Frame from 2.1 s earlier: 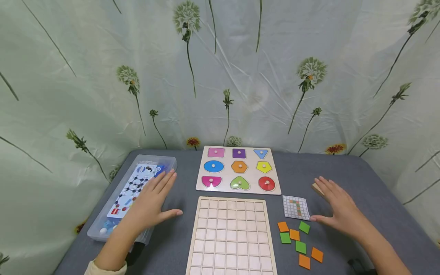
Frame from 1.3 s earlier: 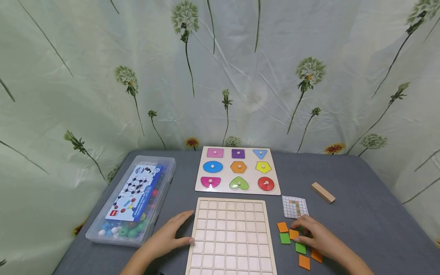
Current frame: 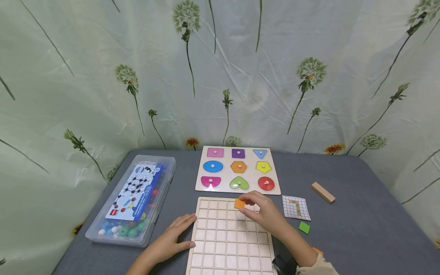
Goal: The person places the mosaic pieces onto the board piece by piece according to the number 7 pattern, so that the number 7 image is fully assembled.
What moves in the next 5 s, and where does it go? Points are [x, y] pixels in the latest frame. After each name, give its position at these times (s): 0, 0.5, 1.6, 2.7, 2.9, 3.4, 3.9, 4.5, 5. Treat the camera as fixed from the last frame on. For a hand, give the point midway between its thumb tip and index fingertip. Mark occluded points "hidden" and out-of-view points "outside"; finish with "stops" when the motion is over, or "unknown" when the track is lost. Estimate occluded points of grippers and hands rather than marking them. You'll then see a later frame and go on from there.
orange square mosaic tile: [239, 204] [227, 214] [222, 215] stops
green square mosaic tile: [305, 227] [305, 227] [305, 227] [305, 227] [305, 227] [302, 229] [296, 221] [256, 197] [234, 204]
right hand: [238, 207] [223, 216] [221, 216] [290, 216] [297, 221] [299, 231] [295, 225] [256, 201] [232, 207]

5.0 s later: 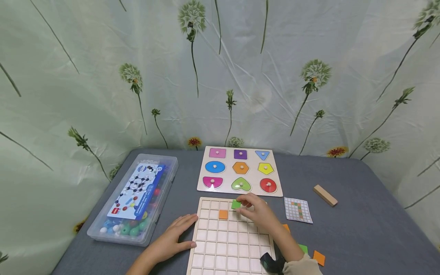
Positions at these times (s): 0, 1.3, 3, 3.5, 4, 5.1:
green square mosaic tile: [236, 205] [232, 216] stops
orange square mosaic tile: [287, 228] hidden [278, 220] [249, 204] [244, 215] [242, 216]
right hand: [234, 208] [238, 212] [276, 222] [247, 208] [241, 217] [260, 215]

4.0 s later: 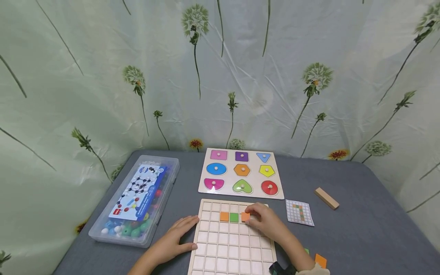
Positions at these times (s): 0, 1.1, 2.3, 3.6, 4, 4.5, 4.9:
green square mosaic tile: [288, 244] [288, 244] [286, 243] [245, 228] stops
right hand: [242, 219] [261, 217] [282, 246] [242, 230] [241, 232] [243, 229] [267, 225]

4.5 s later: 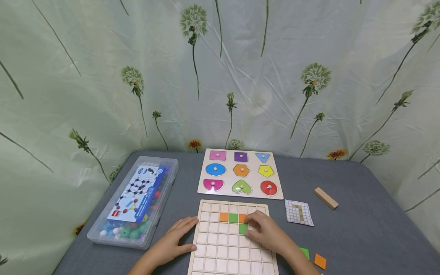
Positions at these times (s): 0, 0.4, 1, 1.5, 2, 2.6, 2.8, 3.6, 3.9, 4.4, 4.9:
orange square mosaic tile: [320, 261] [320, 261] [320, 261] [312, 259] [294, 244] [268, 230] [253, 236] [244, 240] stops
green square mosaic tile: [305, 252] [305, 252] [305, 252] [302, 252] [285, 243] hidden hidden [285, 241] stops
right hand: [243, 229] [266, 225] [308, 253] [307, 262] [294, 250] [265, 233] [251, 239] [243, 243] [248, 238] [275, 240] [283, 245]

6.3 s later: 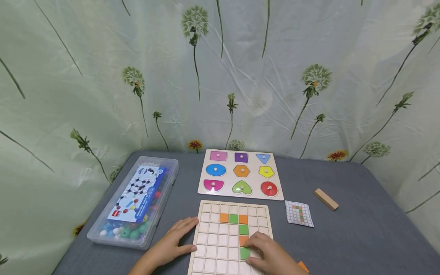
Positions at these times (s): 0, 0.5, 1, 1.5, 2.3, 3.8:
orange square mosaic tile: [303, 266] [303, 266] [302, 267] [302, 268] [275, 252] hidden
right hand: [243, 259] [244, 257] [276, 253] [296, 271] [270, 258] unknown

